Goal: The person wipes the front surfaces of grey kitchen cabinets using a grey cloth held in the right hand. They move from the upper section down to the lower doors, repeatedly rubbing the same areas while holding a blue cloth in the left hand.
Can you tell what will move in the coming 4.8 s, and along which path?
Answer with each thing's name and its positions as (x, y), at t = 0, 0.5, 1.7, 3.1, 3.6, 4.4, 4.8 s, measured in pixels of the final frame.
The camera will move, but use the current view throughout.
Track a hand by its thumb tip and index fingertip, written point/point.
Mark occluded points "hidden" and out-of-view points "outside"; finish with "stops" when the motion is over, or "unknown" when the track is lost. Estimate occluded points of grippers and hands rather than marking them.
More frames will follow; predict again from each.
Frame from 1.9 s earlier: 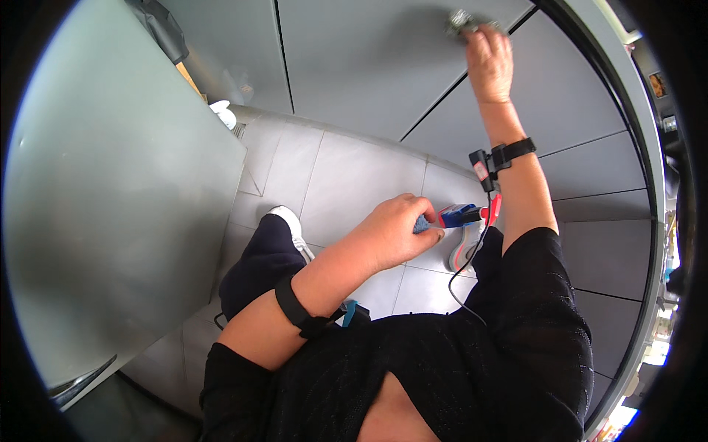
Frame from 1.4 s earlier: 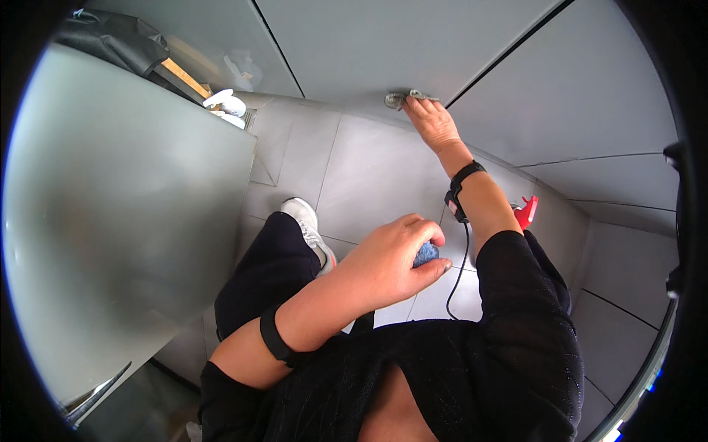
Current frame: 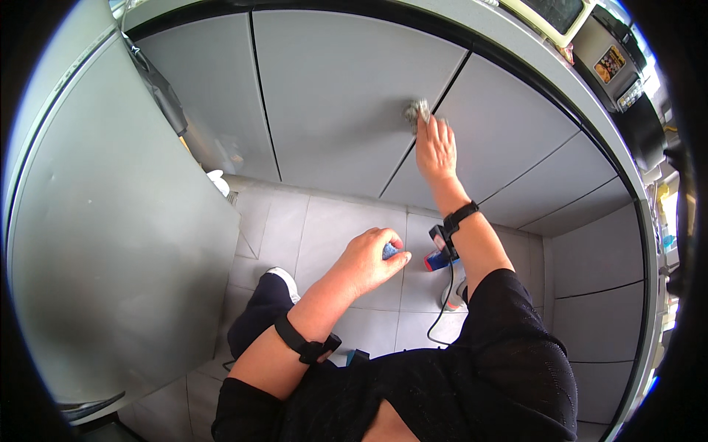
grey cloth: (417, 112) (428, 97) (401, 143) (323, 165) (350, 188) (348, 202) (353, 201)
blue cloth: (389, 252) (393, 252) (394, 254) (380, 241) (385, 249) (380, 254) (383, 257)
left hand: (408, 256)/(395, 247) (409, 259)/(397, 249) (409, 259)/(399, 251) (397, 246)/(385, 236) (399, 252)/(391, 238) (395, 258)/(390, 246) (397, 261)/(392, 247)
right hand: (426, 128)/(424, 103) (430, 120)/(436, 93) (417, 154)/(410, 134) (346, 174)/(325, 158) (354, 197)/(357, 185) (357, 200)/(358, 199) (363, 200)/(360, 200)

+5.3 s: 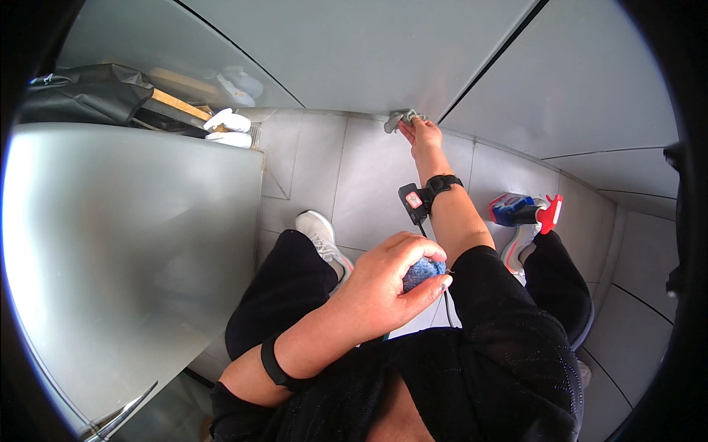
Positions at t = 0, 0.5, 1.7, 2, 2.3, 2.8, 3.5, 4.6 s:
grey cloth: (402, 119) (415, 125) (433, 135) (455, 137) (450, 136) (449, 138) (486, 143) (383, 31)
blue cloth: (423, 273) (421, 275) (425, 278) (426, 279) (429, 281) (427, 285) (429, 294) (383, 247)
left hand: (441, 282)/(440, 257) (440, 285)/(441, 260) (445, 286)/(441, 264) (440, 287)/(441, 267) (443, 290)/(444, 270) (440, 293)/(442, 273) (443, 303)/(444, 281) (406, 253)/(397, 236)
right hand: (414, 115)/(415, 117) (427, 125)/(428, 126) (449, 131)/(451, 133) (470, 135)/(470, 137) (461, 135)/(461, 137) (465, 137)/(465, 139) (499, 141)/(500, 142) (421, 17)/(408, 13)

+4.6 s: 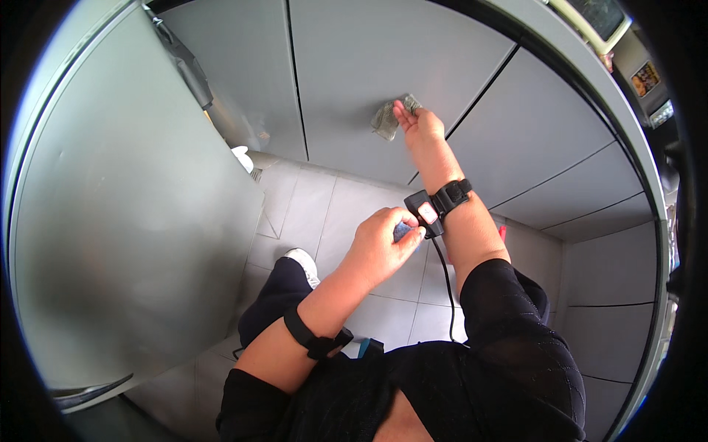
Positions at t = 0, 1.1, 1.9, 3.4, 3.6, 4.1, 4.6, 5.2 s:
grey cloth: (393, 116) (382, 131) (382, 141) (444, 56) (394, 25) (302, 36) (336, 127) (441, 168)
blue cloth: (403, 231) (423, 253) (425, 250) (421, 254) (418, 251) (418, 254) (416, 259) (397, 257)
left hand: (418, 232)/(411, 224) (431, 259)/(422, 251) (433, 256)/(424, 248) (433, 257)/(424, 249) (430, 254)/(421, 248) (429, 255)/(420, 250) (425, 261)/(416, 257) (419, 226)/(405, 211)
right hand: (417, 109)/(410, 107) (370, 143)/(361, 137) (385, 152)/(365, 144) (422, 72)/(417, 49) (374, 48)/(361, 23) (303, 61)/(279, 48) (350, 140)/(326, 136) (451, 163)/(436, 153)

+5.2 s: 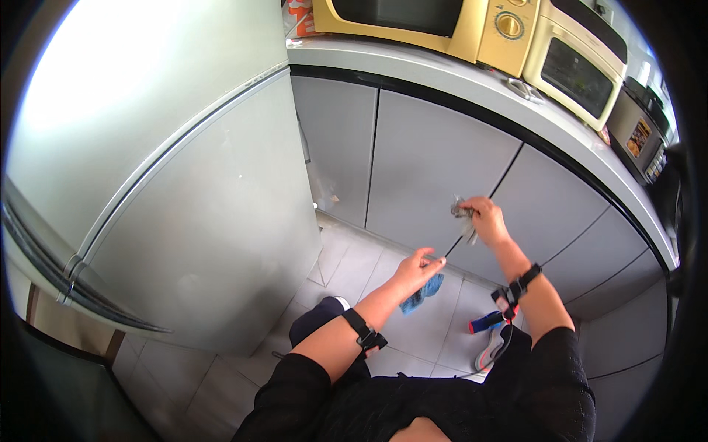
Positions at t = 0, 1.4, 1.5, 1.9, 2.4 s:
grey cloth: (465, 219) (444, 319) (417, 299) (340, 144) (439, 196)
blue cloth: (423, 292) (475, 340) (477, 331) (460, 314) (454, 322)
left hand: (443, 262)/(434, 255) (439, 312)/(442, 303) (415, 289)/(417, 282) (342, 138)/(335, 126) (437, 193)/(432, 186)
right hand: (473, 215)/(460, 206) (467, 351)/(469, 342) (470, 343)/(473, 332) (459, 329)/(463, 315) (458, 335)/(461, 318)

